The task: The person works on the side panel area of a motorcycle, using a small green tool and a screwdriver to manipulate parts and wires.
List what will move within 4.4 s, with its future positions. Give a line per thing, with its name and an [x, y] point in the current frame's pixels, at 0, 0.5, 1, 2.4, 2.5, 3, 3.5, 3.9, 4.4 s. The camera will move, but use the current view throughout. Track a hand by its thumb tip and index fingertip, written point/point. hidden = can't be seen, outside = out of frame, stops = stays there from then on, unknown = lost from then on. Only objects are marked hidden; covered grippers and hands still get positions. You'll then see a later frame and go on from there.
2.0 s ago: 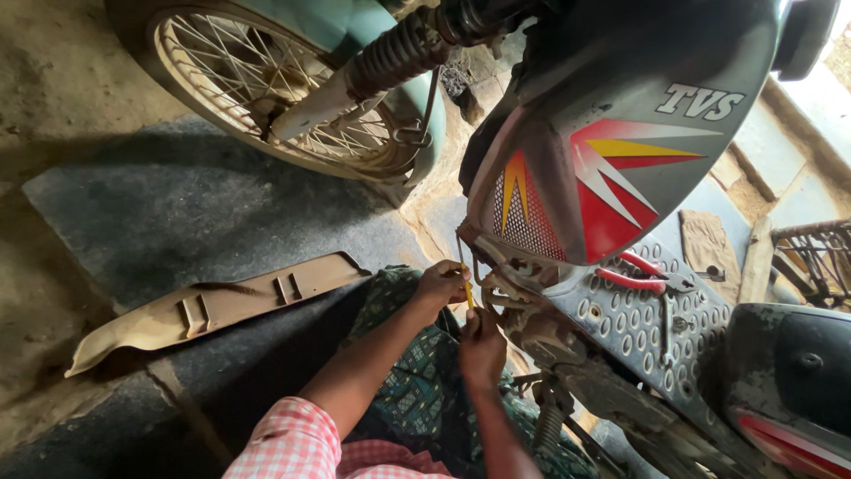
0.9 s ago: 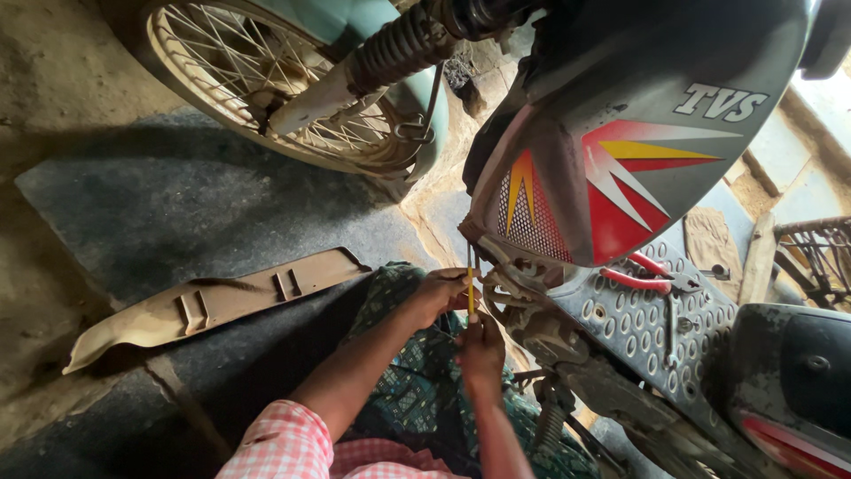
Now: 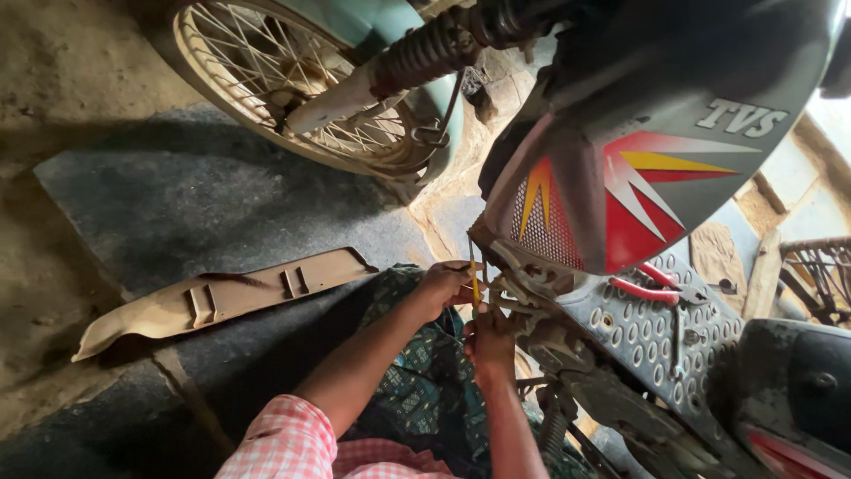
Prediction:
screwdriver with green handle and yellow shaft: [476, 291] [472, 290] [490, 299] [490, 295] [492, 294] [495, 301] [487, 294] [504, 307] [493, 297]
left hand: [471, 271]/[481, 269] [474, 265]/[470, 269] [492, 275]/[491, 279] [487, 279]/[497, 278] [488, 279]/[498, 278] [496, 277]/[496, 284] [481, 273]/[495, 272] [502, 288]/[515, 295] [490, 278]/[506, 280]
right hand: [483, 306]/[473, 309] [477, 322]/[487, 304] [496, 331]/[497, 303] [488, 327]/[501, 296] [491, 326]/[499, 298] [491, 331]/[510, 298] [489, 316]/[498, 294] [502, 338]/[509, 309] [497, 321]/[500, 291]

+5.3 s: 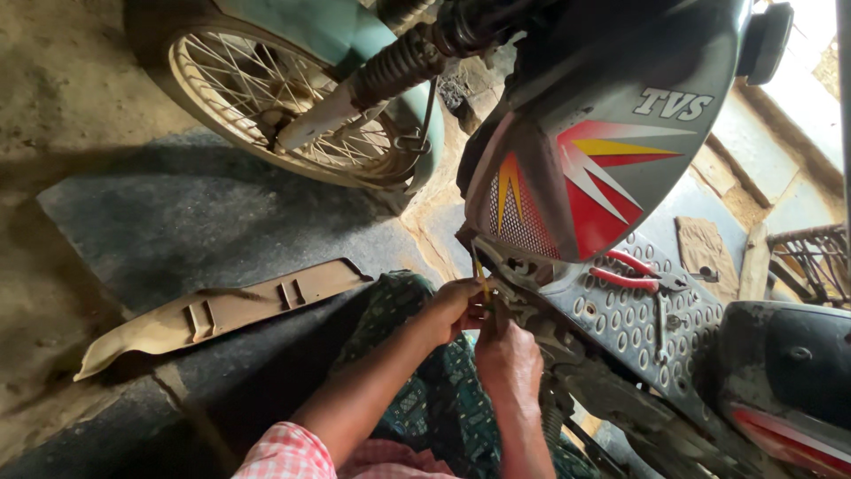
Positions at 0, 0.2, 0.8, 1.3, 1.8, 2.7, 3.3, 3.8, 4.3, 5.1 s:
screwdriver with green handle and yellow shaft: [485, 293] [485, 289] [507, 307] [502, 301] [488, 292] [492, 295] [495, 298] [536, 354] [570, 358] [557, 330]
left hand: [482, 280]/[496, 284] [481, 277]/[493, 282] [503, 298]/[512, 305] [493, 297]/[504, 297] [488, 276]/[489, 289] [487, 271]/[487, 285] [490, 273]/[495, 282] [523, 344]/[539, 329] [556, 353]/[572, 336] [537, 336]/[543, 313]
right hand: [488, 319]/[494, 295] [488, 314]/[491, 291] [508, 337]/[515, 313] [509, 324]/[507, 303] [494, 319]/[499, 290] [490, 316]/[500, 294] [496, 322]/[503, 294] [536, 361]/[546, 352] [569, 378]/[588, 371] [551, 331]/[576, 321]

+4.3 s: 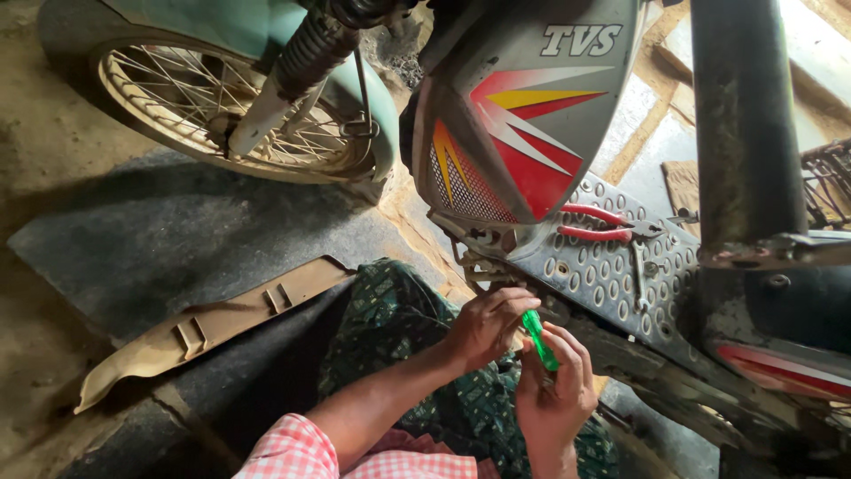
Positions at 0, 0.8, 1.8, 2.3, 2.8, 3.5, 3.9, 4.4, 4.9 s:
screwdriver with green handle and yellow shaft: [531, 322] [519, 296] [523, 330] [515, 335] [513, 332] [524, 335] [524, 333] [515, 326] [495, 322]
left hand: [522, 319]/[532, 299] [504, 304]/[506, 280] [529, 347]/[537, 319] [519, 347]/[533, 318] [517, 346]/[535, 314] [519, 338]/[537, 315] [514, 335]/[537, 318] [519, 340]/[526, 311] [503, 343]/[510, 308]
right hand: [529, 342]/[544, 332] [510, 298]/[532, 284] [501, 349]/[535, 347] [502, 358]/[534, 357] [503, 361]/[525, 352] [523, 357]/[535, 348] [525, 357]/[535, 349] [495, 339]/[528, 338] [487, 353]/[496, 340]

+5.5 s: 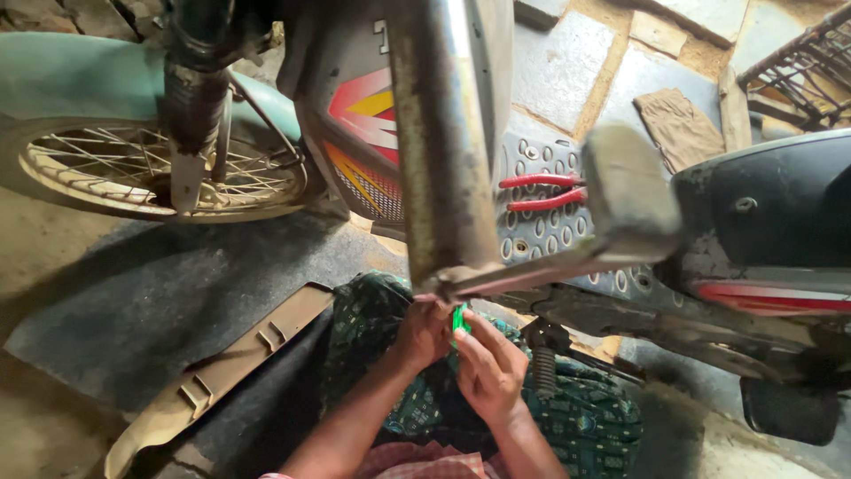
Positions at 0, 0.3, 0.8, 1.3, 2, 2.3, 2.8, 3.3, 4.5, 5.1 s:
screwdriver with green handle and yellow shaft: [457, 314] [459, 328] [469, 317] [473, 314] [468, 313] [465, 320] [530, 326] [535, 317] [582, 292] [587, 297]
left hand: [462, 318]/[461, 301] [469, 324]/[474, 297] [477, 317]/[471, 300] [478, 317]/[478, 295] [483, 319]/[482, 296] [484, 332]/[485, 300] [533, 319]/[548, 301] [528, 317]/[537, 306] [568, 311]/[585, 287] [577, 316]/[593, 299]
right hand: [464, 342]/[461, 330] [451, 348]/[461, 335] [451, 348]/[467, 328] [463, 347]/[476, 330] [456, 342]/[465, 328] [466, 346]/[469, 331] [532, 352]/[540, 345] [523, 346]/[532, 340] [588, 298]/[613, 288] [598, 305]/[620, 303]

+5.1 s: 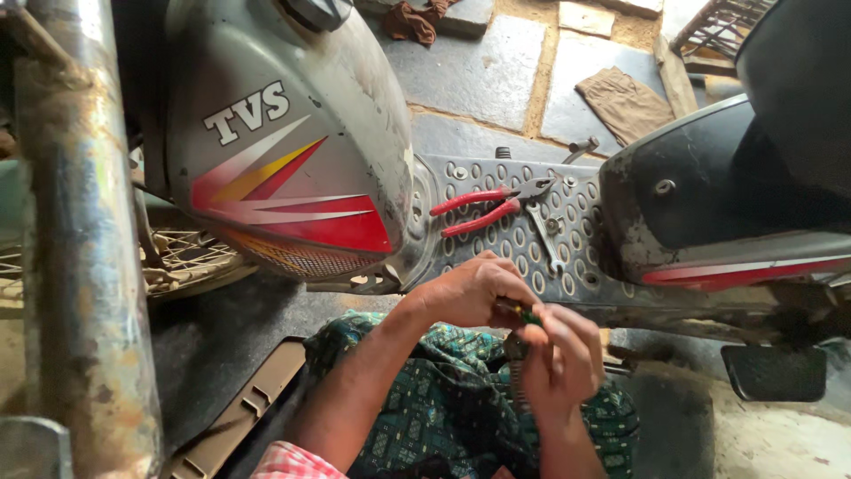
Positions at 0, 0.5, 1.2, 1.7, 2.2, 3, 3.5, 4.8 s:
screwdriver with green handle and yellow shaft: [524, 314] [496, 307] hidden hidden hidden hidden hidden [439, 332]
left hand: [523, 333]/[536, 311] [483, 316]/[491, 296] [463, 328]/[482, 296] [472, 306]/[476, 291] [469, 329]/[483, 297] [461, 355]/[458, 338] [462, 342]/[457, 319] [452, 371]/[447, 355]
right hand: [530, 325]/[550, 320] [498, 318]/[512, 314] [455, 335]/[462, 331] [447, 345]/[448, 337] [432, 359]/[441, 349] [414, 374]/[403, 364] [414, 368]/[429, 354] [420, 384]/[413, 362]

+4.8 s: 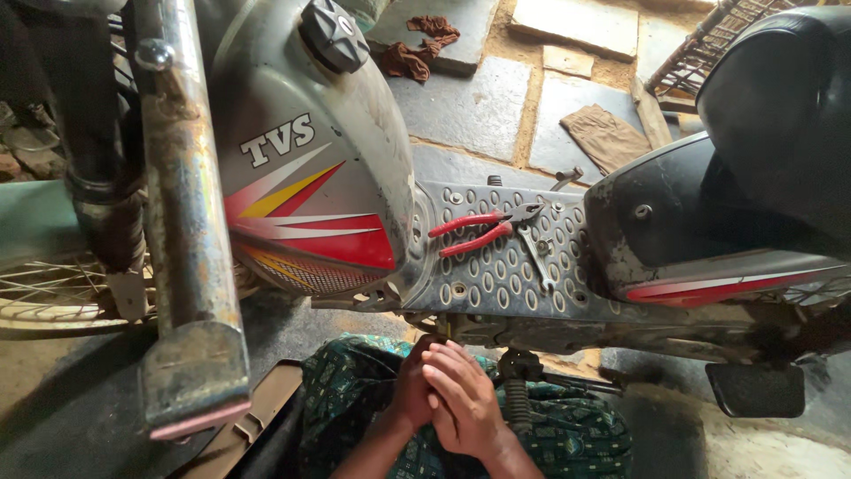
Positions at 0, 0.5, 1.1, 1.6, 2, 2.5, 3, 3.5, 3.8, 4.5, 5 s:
screwdriver with green handle and yellow shaft: [448, 341] [442, 339] [447, 341] [450, 341] [443, 345] [447, 352] [440, 353] [435, 356] [433, 365] [436, 360] [477, 343]
left hand: [459, 379]/[455, 364] [464, 377]/[463, 359] [457, 376]/[455, 354] [458, 376]/[458, 353] [450, 373]/[449, 348] [455, 389]/[451, 384] [422, 365]/[435, 348] [443, 373]/[439, 338] [441, 381]/[436, 347] [452, 382]/[449, 344] [482, 386]/[483, 350]
right hand: [432, 389]/[426, 367] [430, 392]/[428, 364] [441, 394]/[432, 372] [436, 392]/[432, 372] [427, 403]/[417, 384] [429, 416]/[415, 393] [411, 417]/[400, 393] [415, 415]/[410, 393] [407, 412]/[429, 390] [410, 415]/[420, 394] [452, 411]/[445, 396]

